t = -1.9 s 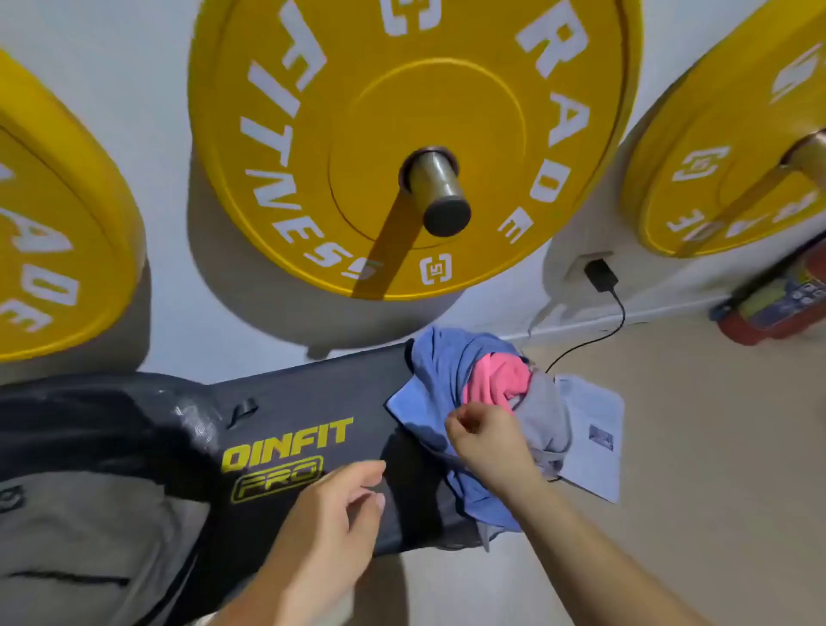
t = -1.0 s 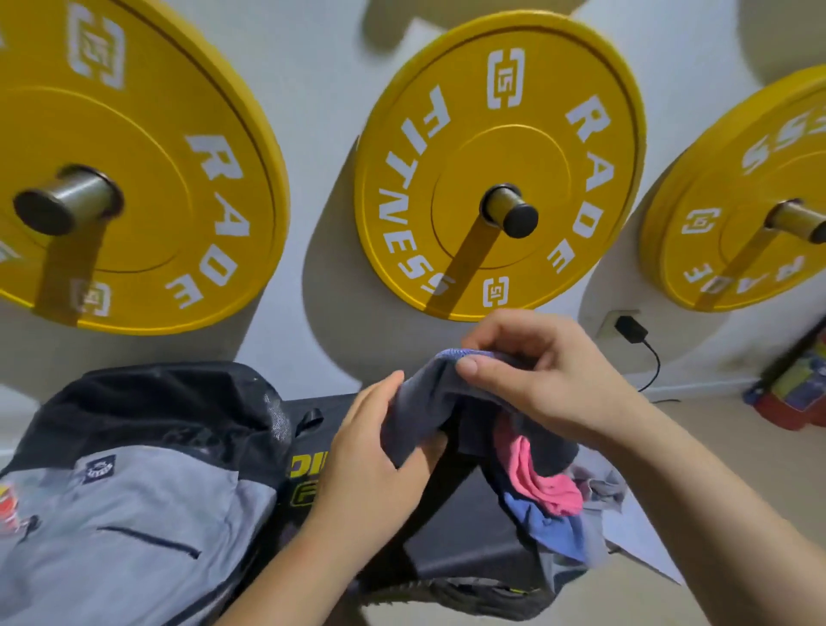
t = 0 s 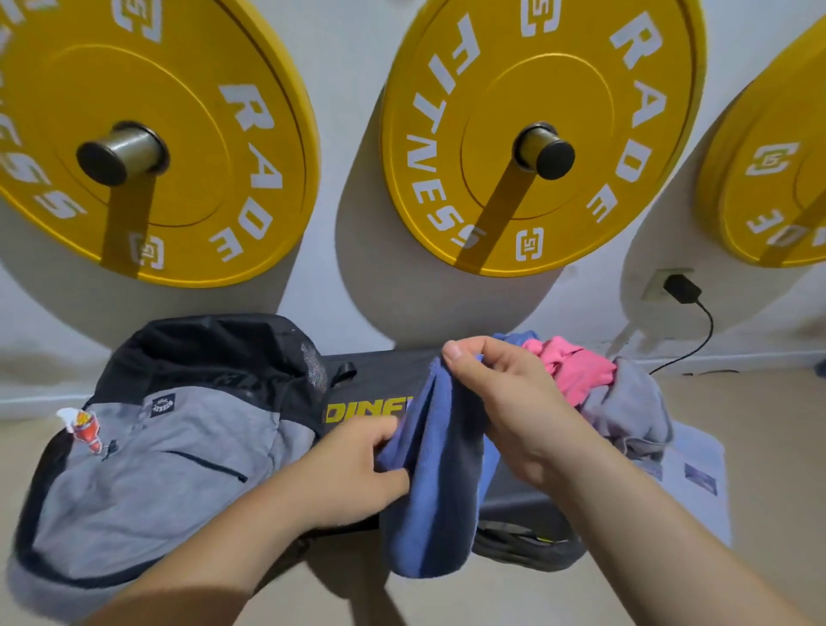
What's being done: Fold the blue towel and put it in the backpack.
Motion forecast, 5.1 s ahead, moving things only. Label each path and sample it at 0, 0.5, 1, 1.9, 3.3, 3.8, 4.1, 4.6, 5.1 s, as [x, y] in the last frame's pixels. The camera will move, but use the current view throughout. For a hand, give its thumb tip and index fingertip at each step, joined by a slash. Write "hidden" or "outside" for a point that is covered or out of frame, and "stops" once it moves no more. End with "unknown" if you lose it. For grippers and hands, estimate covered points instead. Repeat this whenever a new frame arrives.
blue towel: [439, 471] [429, 466] [438, 491] [438, 493] [434, 507] [425, 519] [400, 503] [382, 477] [398, 454]
left hand: [405, 471]/[406, 462] [397, 383]/[404, 390] [428, 439]/[424, 427] [413, 443]/[417, 421] [427, 413]/[449, 431] [427, 426]/[441, 433] [395, 401]/[415, 408] [330, 336]/[351, 341] [303, 348]/[318, 363]
right hand: [442, 345]/[441, 365] [503, 353]/[508, 369] [469, 364]/[474, 390] [448, 385]/[455, 405] [439, 407]/[438, 395] [439, 433]/[432, 405] [433, 419]/[421, 390] [412, 482]/[416, 465] [468, 453]/[516, 448]

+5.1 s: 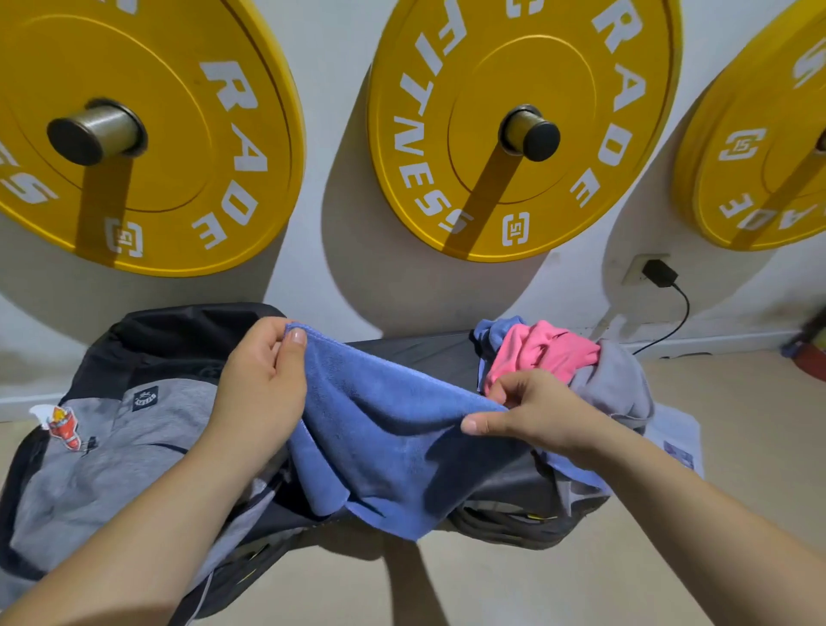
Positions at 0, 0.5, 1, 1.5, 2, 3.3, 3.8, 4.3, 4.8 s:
blue towel: [394, 432] [406, 401] [421, 421] [408, 465] [406, 473] [407, 416] [397, 436] [413, 436] [405, 325]
left hand: [296, 327]/[311, 343] [273, 313]/[291, 317] [298, 334]/[311, 349] [393, 384]/[413, 390] [401, 389]/[432, 380] [362, 347]/[370, 351] [354, 346]/[361, 353] [361, 334]/[368, 339] [359, 350]/[365, 347]
right hand: [463, 428]/[510, 421] [535, 338]/[523, 352] [540, 325]/[541, 353] [428, 388]/[429, 405] [412, 392]/[414, 402] [452, 344]/[445, 355] [450, 334]/[453, 350] [451, 319]/[457, 327] [463, 362]/[456, 351]

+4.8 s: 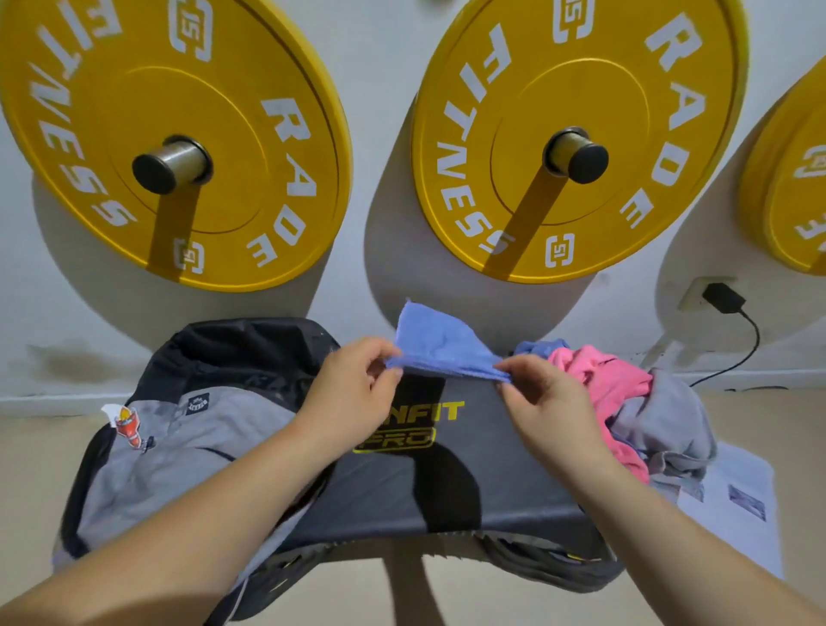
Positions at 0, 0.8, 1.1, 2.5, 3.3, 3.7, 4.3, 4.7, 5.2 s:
blue towel: [441, 346] [440, 452] [441, 450] [441, 435] [433, 448] [431, 443] [422, 457] stops
left hand: [394, 369]/[400, 367] [395, 505]/[383, 524] [402, 506]/[393, 505] [401, 492]/[411, 489] [394, 473]/[386, 474] [390, 512]/[404, 491] [392, 478]/[401, 482] [397, 495]/[400, 492] [395, 479]/[402, 458]
right hand: [500, 386]/[492, 376] [486, 511]/[493, 531] [480, 503]/[495, 501] [473, 487]/[481, 486] [458, 476]/[467, 479] [461, 479]/[456, 474] [448, 490]/[450, 472] [449, 460]/[466, 468] [451, 490]/[452, 464]

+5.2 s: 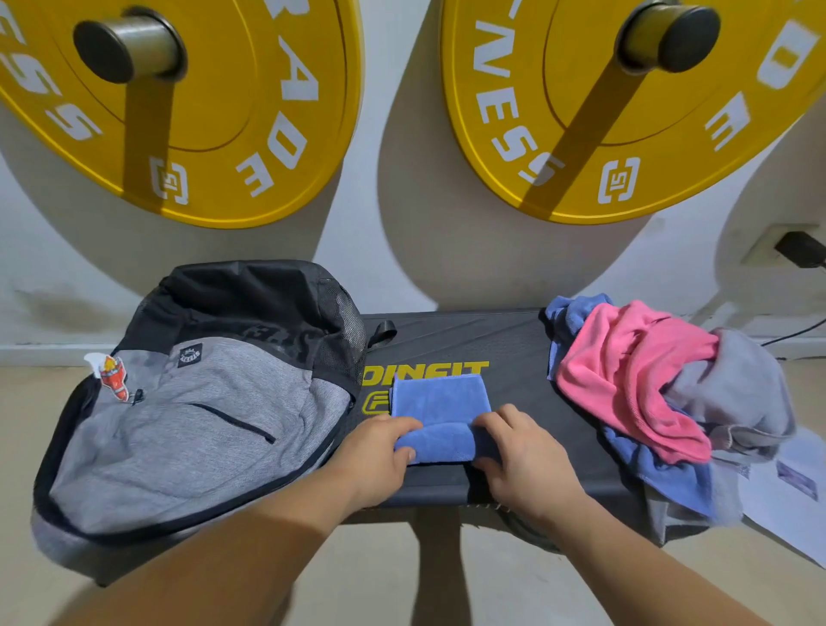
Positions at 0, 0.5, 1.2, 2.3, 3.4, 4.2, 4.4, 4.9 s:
blue towel: [441, 421] [442, 431] [434, 418] [229, 389] [155, 426] [203, 403] [207, 417] [287, 404]
gray and black backpack: [204, 410] [204, 410] [204, 410] [204, 410] [218, 415] [246, 414] stops
left hand: [411, 446]/[419, 422] [427, 458]/[418, 447] [405, 420]/[401, 442] [223, 418]/[216, 386] [142, 438]/[148, 412] [193, 427]/[202, 419] [194, 448]/[193, 435] [288, 414]/[278, 399]
right hand: [476, 461]/[478, 432] [472, 420]/[477, 419] [440, 392]/[463, 397] [295, 395]/[296, 375] [316, 341]/[324, 340] [300, 400]/[307, 348] [307, 373]/[303, 353] [310, 333]/[310, 316]

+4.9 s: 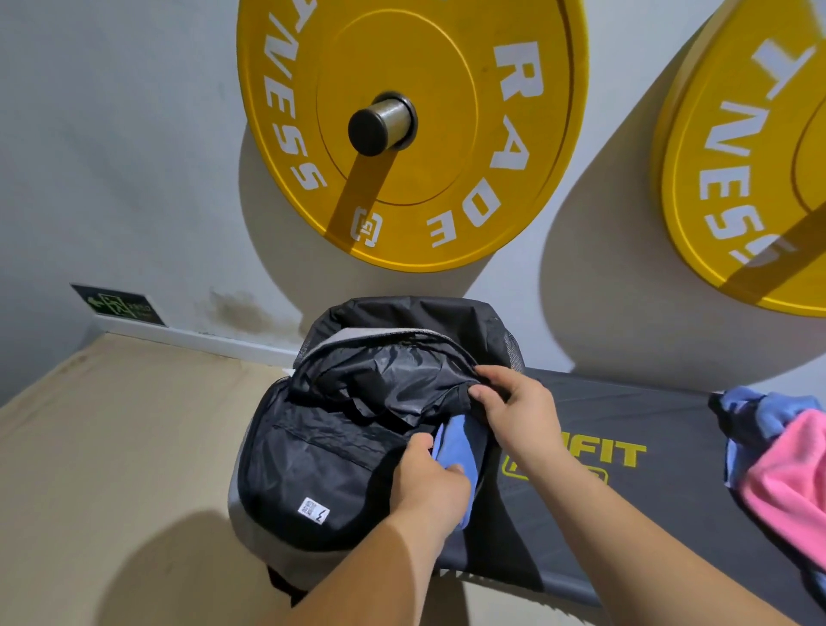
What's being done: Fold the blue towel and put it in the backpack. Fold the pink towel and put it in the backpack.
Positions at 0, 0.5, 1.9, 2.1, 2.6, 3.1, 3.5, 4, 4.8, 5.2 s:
blue towel: [456, 458] [450, 462] [490, 512] [490, 512] [490, 512] [490, 512] [490, 512] hidden hidden hidden
pink towel: [790, 480] [790, 480] outside outside outside [800, 529] outside [733, 558] [819, 617] outside
gray and black backpack: [374, 432] [374, 430] [351, 413] stops
left hand: [452, 467]/[444, 450] [445, 454]/[437, 436] [734, 545]/[741, 540] [716, 537]/[729, 531] [755, 514]/[744, 426] [679, 447]/[702, 455] [738, 529]/[732, 531] [679, 447]/[659, 441] [692, 553]/[663, 543] [717, 451]/[765, 471]
right hand: [475, 387]/[475, 369] [475, 397]/[477, 380] outside outside outside outside/[825, 527] outside outside outside [822, 496]/outside

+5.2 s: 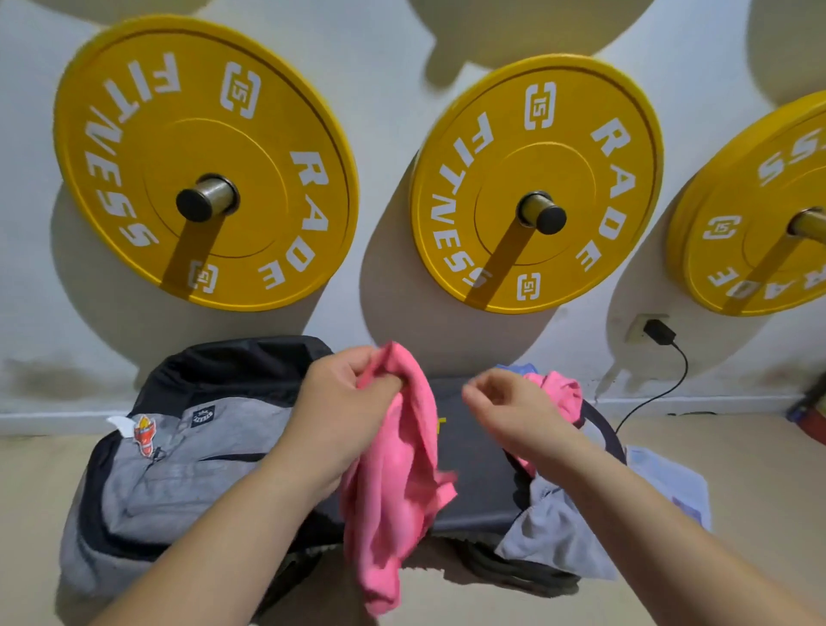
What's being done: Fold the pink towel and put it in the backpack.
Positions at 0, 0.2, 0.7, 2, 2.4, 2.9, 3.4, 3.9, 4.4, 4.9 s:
pink towel: [391, 471] [391, 496] [438, 466] [442, 479] [445, 483] [449, 460] [430, 474] [433, 476] [432, 484] [429, 464]
left hand: [394, 374]/[409, 377] [421, 412]/[432, 411] [439, 432]/[418, 451] [410, 498]/[387, 499] [436, 431]/[437, 438] [410, 396]/[407, 405] [435, 405]/[436, 406] [427, 401]/[437, 402] [440, 412]/[446, 411] [420, 377]/[432, 381]
right hand: [462, 394]/[474, 415] [410, 407]/[410, 397] [510, 381]/[510, 398] [516, 378]/[526, 387] [437, 422]/[455, 422] [483, 381]/[488, 402] [435, 398]/[446, 408] [436, 400]/[437, 409] [450, 433]/[416, 415] [431, 443]/[442, 433]

